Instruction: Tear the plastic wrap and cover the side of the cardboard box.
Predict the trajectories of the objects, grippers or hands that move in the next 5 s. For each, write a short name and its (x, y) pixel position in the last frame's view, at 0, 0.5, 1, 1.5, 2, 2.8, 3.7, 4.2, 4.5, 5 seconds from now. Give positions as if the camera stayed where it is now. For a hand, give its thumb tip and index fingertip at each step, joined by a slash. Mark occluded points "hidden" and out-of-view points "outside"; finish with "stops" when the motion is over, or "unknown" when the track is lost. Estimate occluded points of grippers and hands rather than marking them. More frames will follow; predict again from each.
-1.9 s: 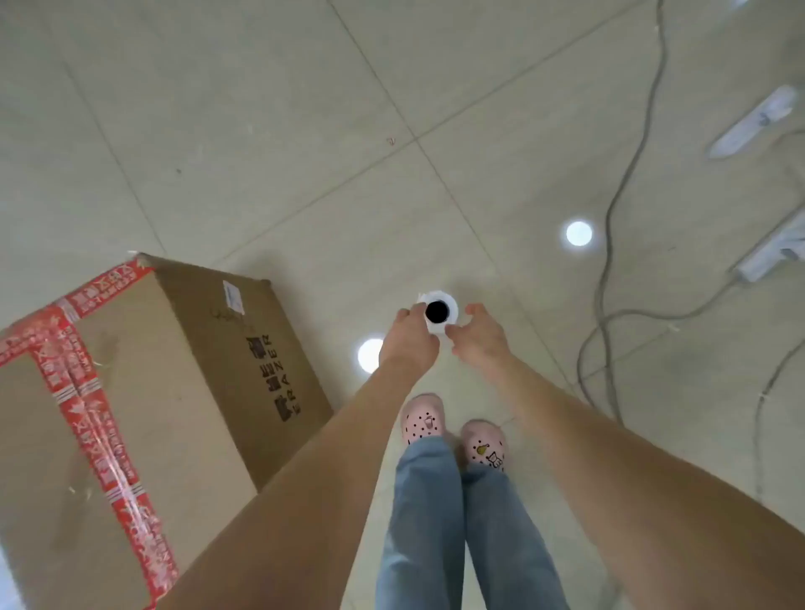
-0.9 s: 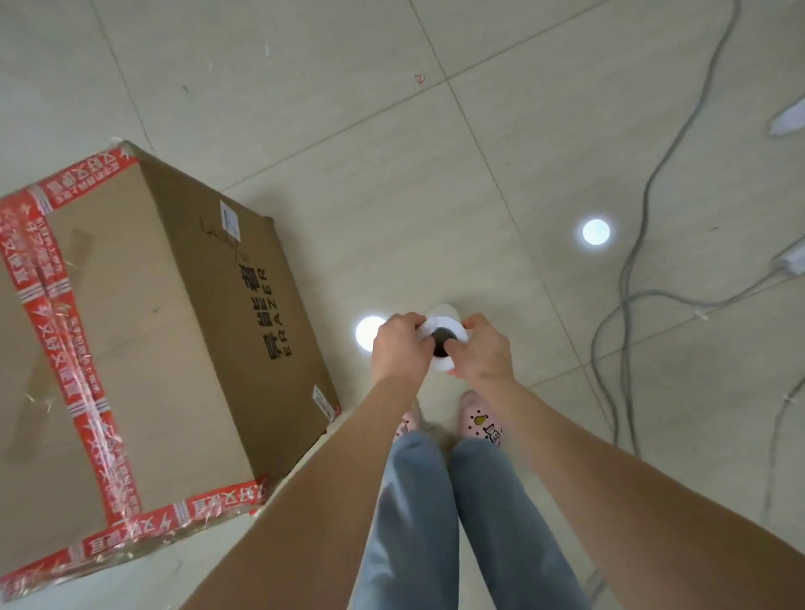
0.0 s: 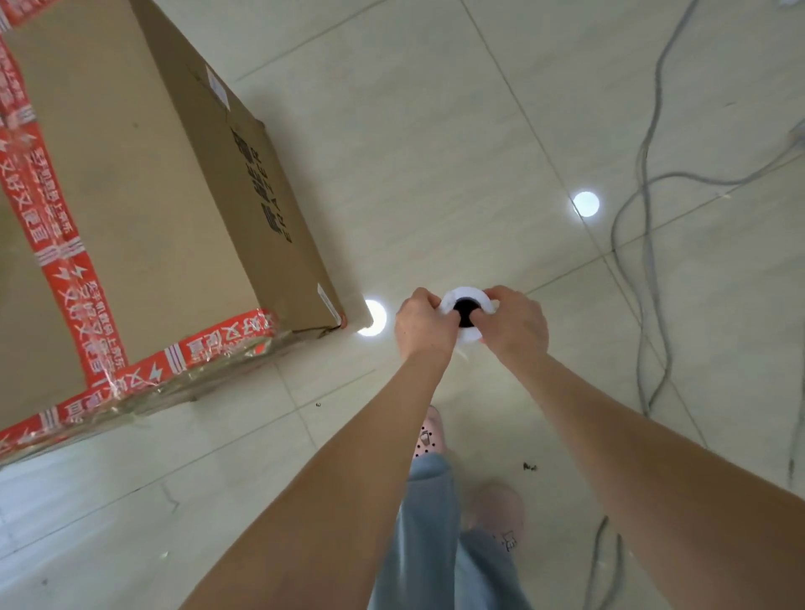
roll of clear plastic wrap: (465, 316) (469, 326) (470, 331) (468, 329) (467, 337) (466, 338) (462, 334) (461, 335) (457, 338) (460, 347)
left hand: (448, 314)/(441, 311) (454, 361)/(445, 334) (427, 338)/(431, 307) (429, 314)/(440, 295) (455, 336)/(452, 325) (426, 325)/(429, 329) (415, 327)/(421, 327) (393, 327)/(397, 331) (337, 328)/(343, 321) (351, 331)/(345, 321)
right hand: (479, 310)/(482, 297) (477, 350)/(485, 331) (456, 344)/(497, 301) (460, 346)/(479, 308) (466, 356)/(475, 317) (459, 351)/(481, 329) (473, 344)/(475, 330) (457, 344)/(474, 334) (450, 346)/(473, 323) (452, 338)/(471, 295)

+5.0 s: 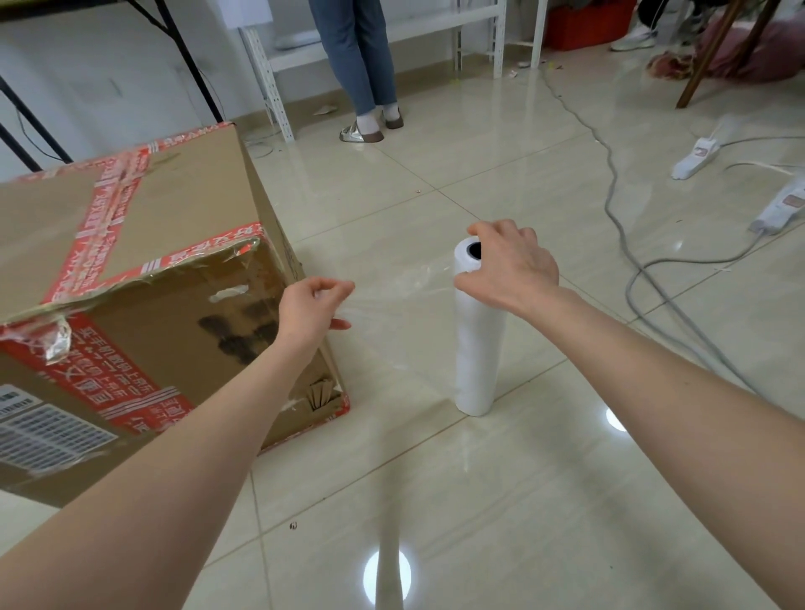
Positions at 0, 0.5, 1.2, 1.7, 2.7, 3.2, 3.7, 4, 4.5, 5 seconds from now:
roll of clear plastic wrap: (479, 333) (481, 335) (486, 339) (487, 342) (502, 329) stops
left hand: (348, 280)/(343, 284) (318, 319)/(310, 324) (272, 314)/(281, 320) (260, 325)/(258, 344) (235, 337)/(235, 351) (190, 366)/(195, 362) (191, 361)/(205, 367) (187, 317)/(188, 325) (177, 291)/(187, 292) (226, 315)/(245, 296)
right hand: (461, 272)/(474, 227) (461, 273)/(463, 226) (459, 275)/(480, 232) (464, 284)/(464, 238) (366, 307)/(367, 253) (285, 343)/(296, 351) (296, 359)/(310, 366) (268, 336)/(281, 327) (290, 289)/(303, 291) (286, 242)/(304, 252)

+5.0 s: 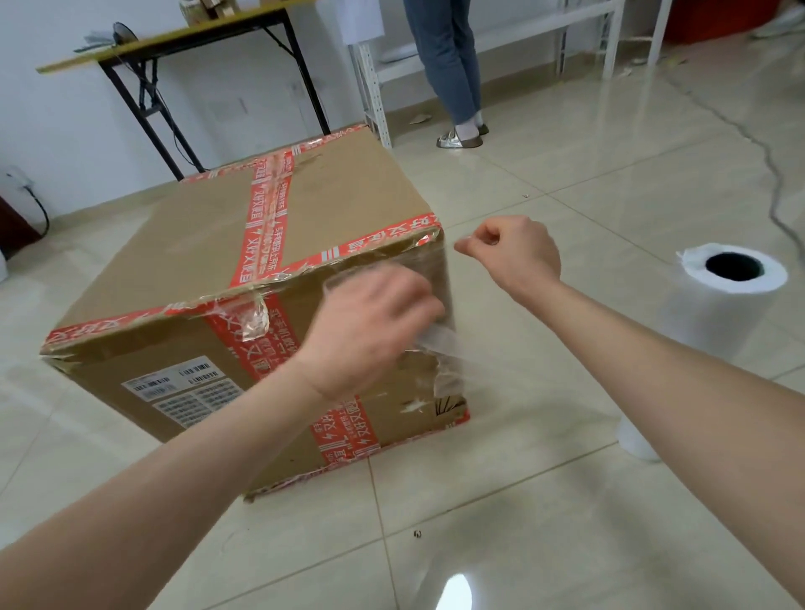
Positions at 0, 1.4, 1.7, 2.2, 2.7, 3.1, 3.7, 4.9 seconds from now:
left hand: (408, 307)/(429, 289) (403, 342)/(446, 301) (400, 342)/(444, 305) (400, 345)/(445, 305) (395, 337)/(440, 308) (386, 337)/(432, 311) (373, 328)/(419, 307) (371, 337)/(418, 314)
right hand: (456, 236)/(472, 248) (448, 396)/(463, 397) (480, 352)/(460, 372) (440, 422)/(427, 427) (433, 436)/(426, 441) (419, 437)/(415, 439) (399, 431)/(396, 439) (409, 452)/(420, 445)

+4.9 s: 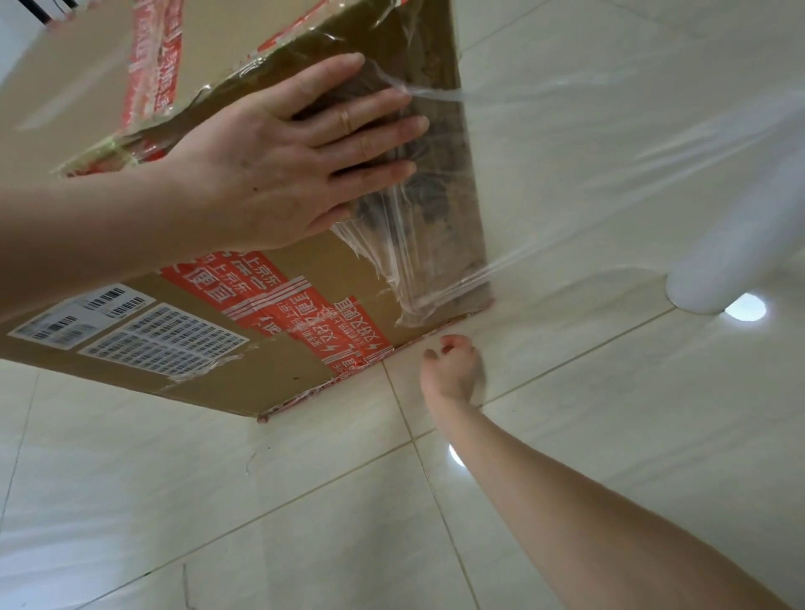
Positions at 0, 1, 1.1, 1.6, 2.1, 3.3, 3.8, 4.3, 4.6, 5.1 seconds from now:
left hand: (352, 209)/(423, 157) (354, 191)/(413, 130) (346, 199)/(415, 138) (350, 203)/(405, 117) (374, 194)/(436, 123) (378, 221)/(417, 86) (463, 328)/(504, 291) (439, 336)/(497, 294) (426, 332)/(484, 290) (434, 331)/(487, 308)
right hand: (430, 350)/(441, 341) (369, 343)/(423, 302) (357, 339)/(419, 303) (348, 353)/(416, 311) (363, 355)/(415, 310) (361, 358)/(409, 312) (490, 357)/(517, 327) (499, 352)/(519, 322) (494, 351)/(513, 321) (502, 348)/(517, 320)

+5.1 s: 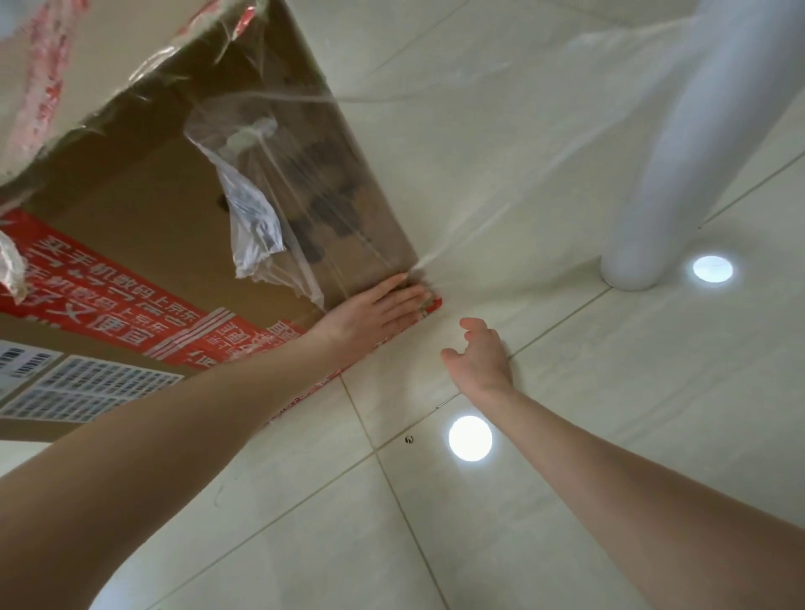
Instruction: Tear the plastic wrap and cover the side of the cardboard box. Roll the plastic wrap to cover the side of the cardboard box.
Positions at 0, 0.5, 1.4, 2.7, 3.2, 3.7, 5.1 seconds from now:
roll of clear plastic wrap: (704, 138) (704, 138) (704, 138) (704, 138) (768, 25) (746, 97) (431, 8)
left hand: (383, 339)/(430, 311) (390, 308)/(425, 271) (319, 235)/(371, 153) (500, 188)/(515, 165) outside outside outside
right hand: (448, 348)/(463, 318) (440, 338)/(453, 309) (430, 325)/(440, 290) (561, 208)/(565, 171) outside outside outside

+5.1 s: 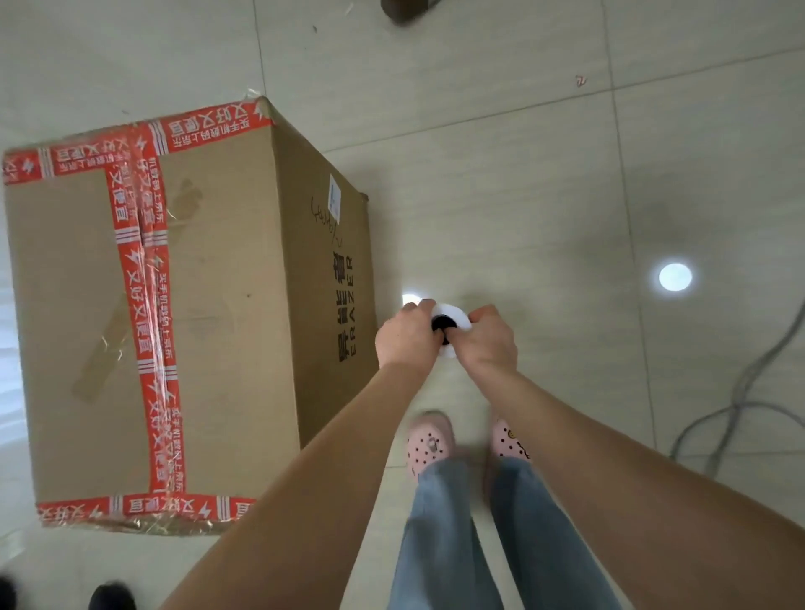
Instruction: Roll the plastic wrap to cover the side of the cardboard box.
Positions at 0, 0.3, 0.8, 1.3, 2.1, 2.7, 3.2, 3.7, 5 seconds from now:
roll of clear plastic wrap: (444, 330) (442, 318) (438, 288) (409, 246) (405, 214) (378, 169) (396, 157) (378, 146) (289, 106)
left hand: (429, 324)/(428, 313) (424, 296)/(424, 289) (422, 272)/(423, 255) (388, 233)/(380, 234) (385, 193)/(382, 187) (358, 140)/(353, 144) (364, 118)/(373, 122) (351, 89)/(360, 82) (248, 60)/(249, 59)
right hand: (455, 327)/(468, 319) (459, 308)/(460, 295) (443, 273)/(444, 261) (411, 231)/(428, 222) (403, 192)/(412, 181) (373, 133)/(391, 129) (379, 115)/(386, 117) (366, 101)/(377, 96) (262, 58)/(284, 49)

